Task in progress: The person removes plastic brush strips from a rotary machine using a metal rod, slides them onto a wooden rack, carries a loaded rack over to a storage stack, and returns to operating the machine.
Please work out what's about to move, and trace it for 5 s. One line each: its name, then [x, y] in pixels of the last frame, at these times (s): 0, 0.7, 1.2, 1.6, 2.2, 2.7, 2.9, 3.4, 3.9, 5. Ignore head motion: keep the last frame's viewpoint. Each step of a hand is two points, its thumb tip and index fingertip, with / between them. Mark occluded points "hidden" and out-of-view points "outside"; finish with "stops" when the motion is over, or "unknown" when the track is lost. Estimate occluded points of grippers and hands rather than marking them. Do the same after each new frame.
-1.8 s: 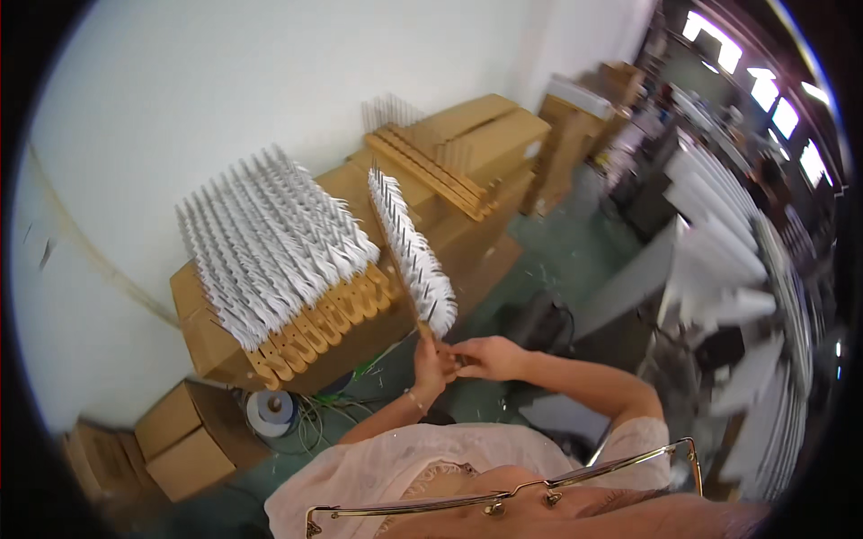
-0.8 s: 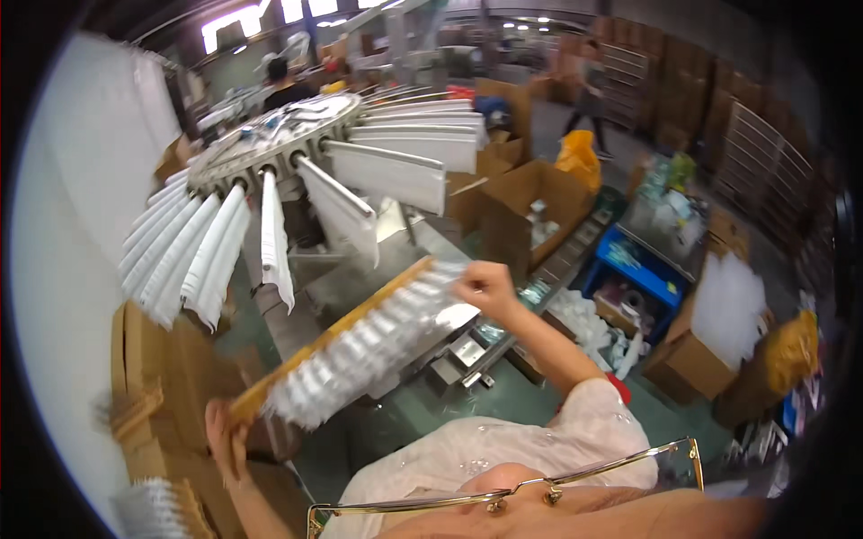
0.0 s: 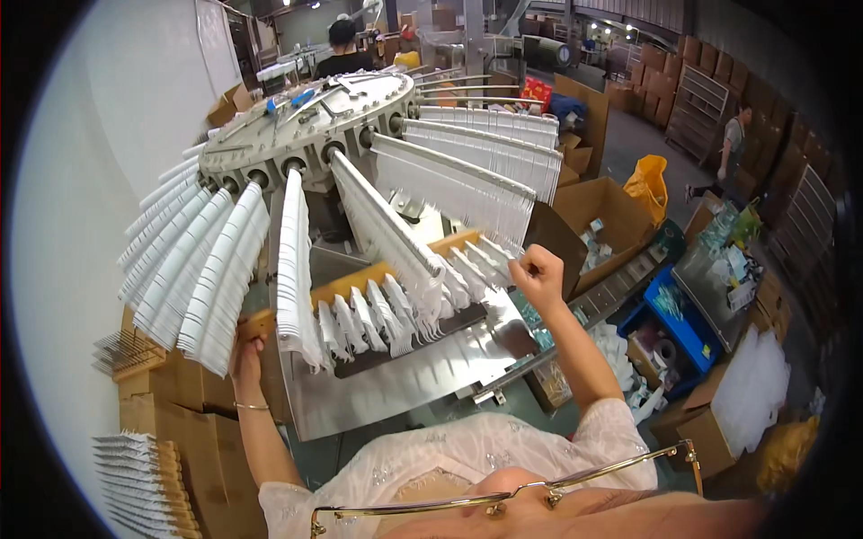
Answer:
wooden rack with metal pegs: [384, 294] [370, 262] [373, 268] [378, 264] stops
thin metal rod: hidden hidden hidden hidden hidden [405, 328] [413, 343] [377, 398] [366, 402] [390, 406]
left hand: [240, 322]/[248, 311] [227, 294]/[230, 279] [241, 289]/[242, 271] [241, 258]/[247, 245] [260, 303]/[264, 291] [350, 365]/[344, 346] [343, 356]/[338, 350] [374, 395]/[386, 381] [338, 297]/[346, 292] [348, 285]/[364, 280]
right hand: [513, 255]/[528, 264] [506, 241]/[518, 249] [514, 251]/[529, 259] [518, 249]/[530, 257] [519, 249]/[532, 246] [448, 319]/[453, 309] [466, 338]/[473, 332] [427, 439]/[422, 429] [414, 498]/[410, 486] [428, 466]/[419, 457]

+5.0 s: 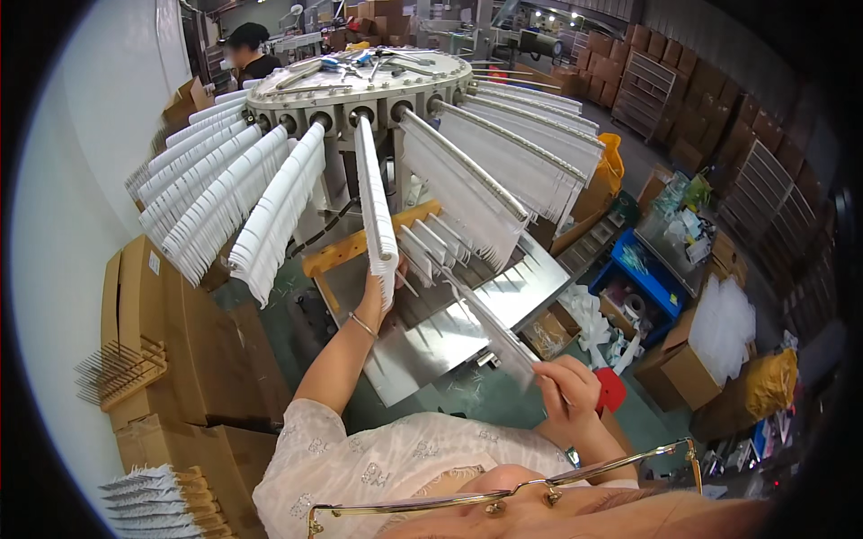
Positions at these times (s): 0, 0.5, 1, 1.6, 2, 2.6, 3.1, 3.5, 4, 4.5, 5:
thin metal rod: [502, 331] [516, 326] [528, 324] [622, 290] [640, 257] [608, 199] [583, 117] [570, 101] [519, 91] [511, 89] [510, 92]
bunch of white plastic strips: [506, 346] [513, 337] [526, 333] [634, 287] [650, 258] [618, 196] [588, 123] [579, 107] [520, 99] stops
left hand: [393, 248]/[404, 243] [431, 282]/[424, 248] [454, 310]/[466, 265] [566, 259]/[571, 248] [592, 234]/[592, 224] [568, 191]/[566, 184] [546, 109]/[548, 101] [539, 118]/[541, 98] [575, 230]/[581, 217] [517, 290]/[519, 282] [520, 283]/[520, 278]
right hand: [547, 376]/[543, 367] [565, 386]/[560, 378] [595, 382]/[586, 373] [683, 309]/[667, 313] [690, 265]/[679, 273] [650, 198]/[644, 205] [621, 130]/[615, 130] [601, 106]/[593, 104] [556, 88]/[547, 94] [562, 86]/[553, 98] [564, 88]/[555, 99]

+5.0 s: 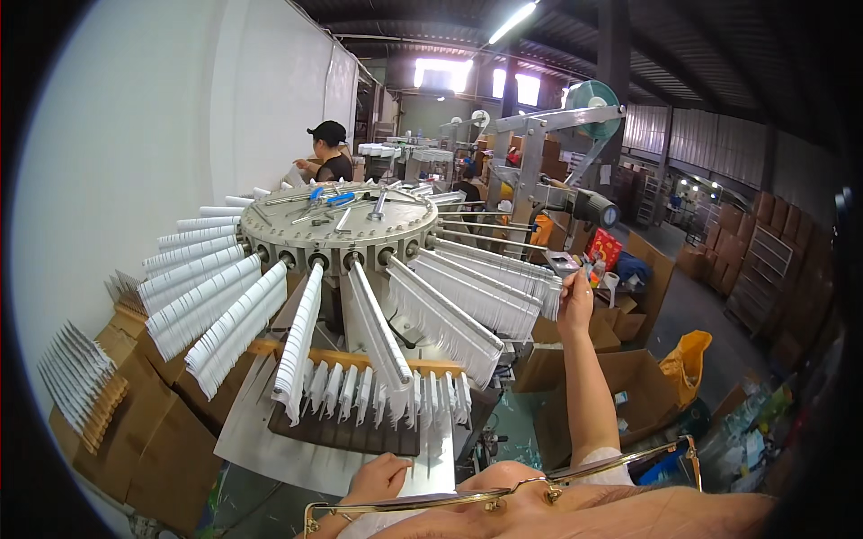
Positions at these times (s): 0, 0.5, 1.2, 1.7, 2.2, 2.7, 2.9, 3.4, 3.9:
thin metal rod: [512, 265] [519, 264] [590, 292] [546, 434] [494, 465] [315, 473] [321, 483] [341, 489] [317, 497]
left hand: [406, 470]/[412, 466] [397, 468]/[403, 467] [387, 466]/[394, 462] [509, 452]/[533, 424] [491, 477]/[505, 443] [306, 422]/[315, 418] [314, 418]/[319, 418] [335, 507]/[361, 503] [292, 480]/[318, 504]
right hand: [587, 269]/[571, 284] [583, 268]/[568, 283] [662, 300]/[645, 312] [595, 410]/[569, 421] [431, 530]/[439, 514] outside/[317, 538] outside/[314, 536] [297, 523]/[296, 512] outside

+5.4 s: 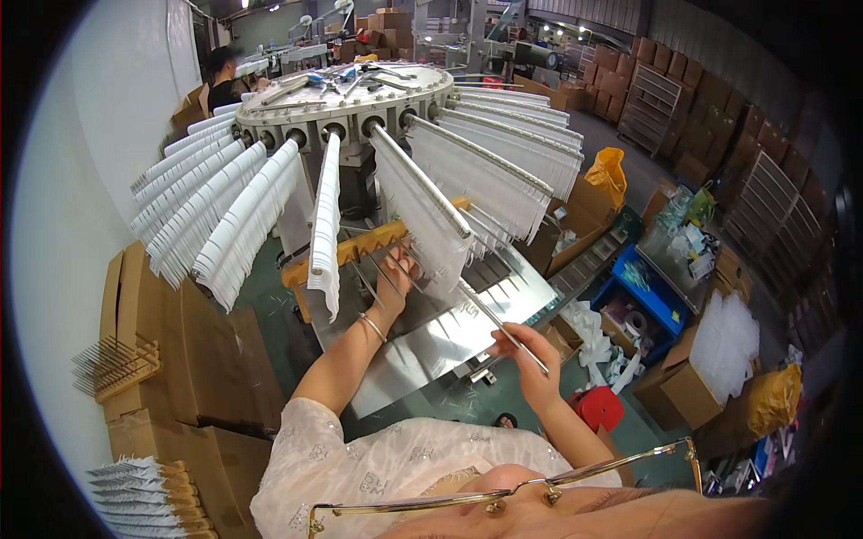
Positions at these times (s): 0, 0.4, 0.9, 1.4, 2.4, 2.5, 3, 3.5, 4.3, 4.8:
thin metal rod: [492, 317] [526, 328] [502, 308] [569, 331] [622, 224] [613, 216] [571, 174] [543, 105] [474, 93] [470, 92]
bunch of white plastic strips: hidden [516, 331] [483, 293] [572, 336] [626, 227] [618, 220] [576, 178] [537, 115] [463, 106] [468, 103]
left hand: [407, 259]/[416, 251] [427, 280]/[428, 269] [414, 256]/[419, 253] [501, 294]/[514, 273] [578, 212]/[577, 203] [571, 206]/[570, 198] [530, 172]/[529, 169] [503, 102]/[505, 92] [551, 220]/[552, 210] [513, 288]/[512, 284]
right hand: [519, 347]/[512, 333] [577, 372]/[563, 368] [546, 342]/[534, 340] [643, 365]/[632, 366] [668, 224]/[658, 233] [659, 215]/[649, 224] [609, 165]/[604, 172] [578, 113]/[572, 113] [511, 88]/[502, 91] [520, 86]/[509, 95]

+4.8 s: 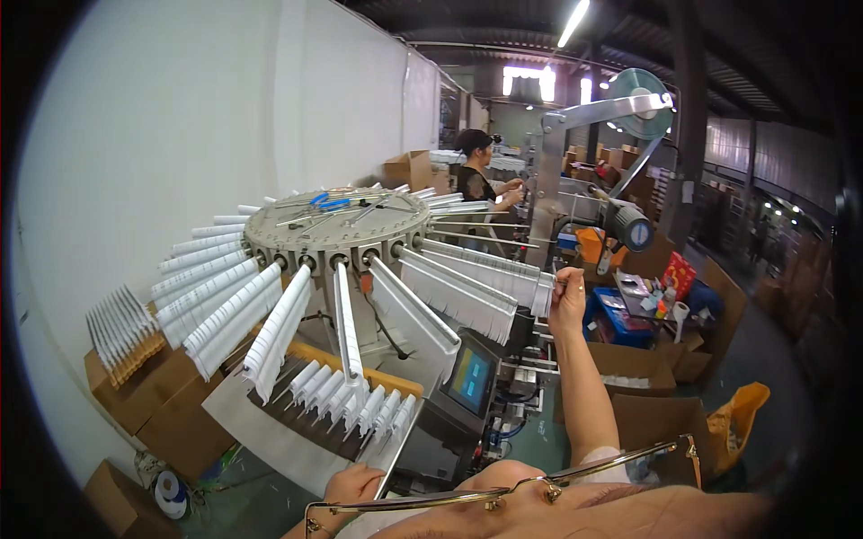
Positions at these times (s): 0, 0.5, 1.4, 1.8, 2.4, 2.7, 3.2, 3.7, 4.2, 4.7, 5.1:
thin metal rod: [499, 261] [507, 264] [575, 404] [469, 446] [460, 446] [463, 449] [471, 436] [389, 497] [282, 456] [296, 471] [277, 467]
left hand: [381, 481]/[386, 478] [375, 484]/[379, 479] [410, 491]/[421, 482] [406, 478]/[417, 455] [404, 481]/[409, 460] [407, 487]/[413, 465] [409, 470]/[415, 446] [315, 480]/[321, 482] [335, 374]/[347, 380] [358, 378]/[359, 381] [361, 376]/[358, 376]
right hand: [584, 270]/[564, 280] [588, 273]/[568, 288] [651, 388]/[636, 403] [552, 350]/[538, 349] [532, 291]/[529, 290] [535, 295]/[532, 295] [507, 434]/[505, 432] outside [250, 527]/[258, 525] [276, 517]/[278, 511] [248, 522]/[255, 520]

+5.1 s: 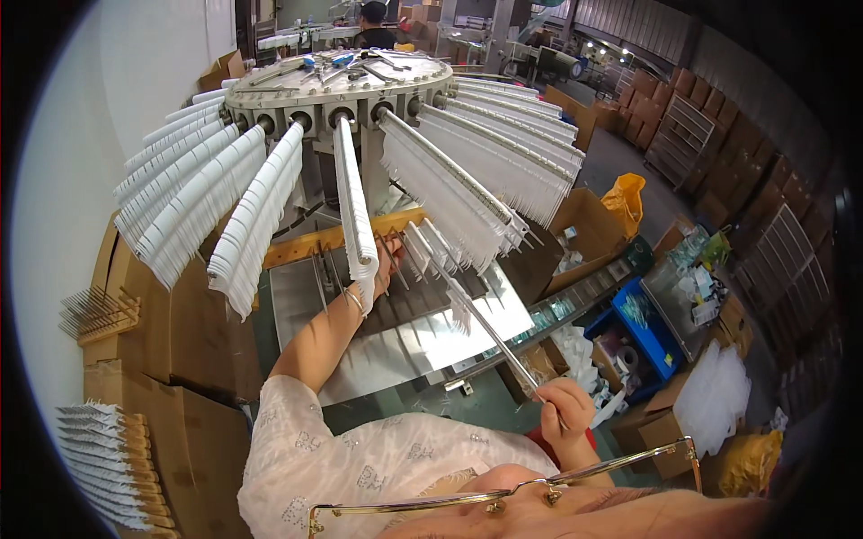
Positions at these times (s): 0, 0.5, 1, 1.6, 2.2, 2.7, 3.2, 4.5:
thin metal rod: [494, 336] [494, 326] [499, 318] [510, 316] [578, 327] [625, 323] [632, 280] [581, 187]
bunch of white plastic strips: [461, 307] [493, 342] [475, 303] [492, 309] [573, 338] [618, 330] [628, 297] [582, 193]
left hand: [398, 238]/[395, 240] [428, 284]/[434, 275] [424, 251]/[435, 252] [432, 275]/[437, 248] [556, 339]/[552, 331] [618, 289]/[607, 289] [589, 256]/[593, 246] [539, 178]/[539, 174]
right hand: [544, 398]/[544, 388] [537, 385]/[536, 377] [525, 356]/[524, 348] [537, 360]/[536, 352] [627, 397]/[618, 389] [667, 345]/[657, 343] [675, 307]/[665, 309] [623, 187]/[615, 197]

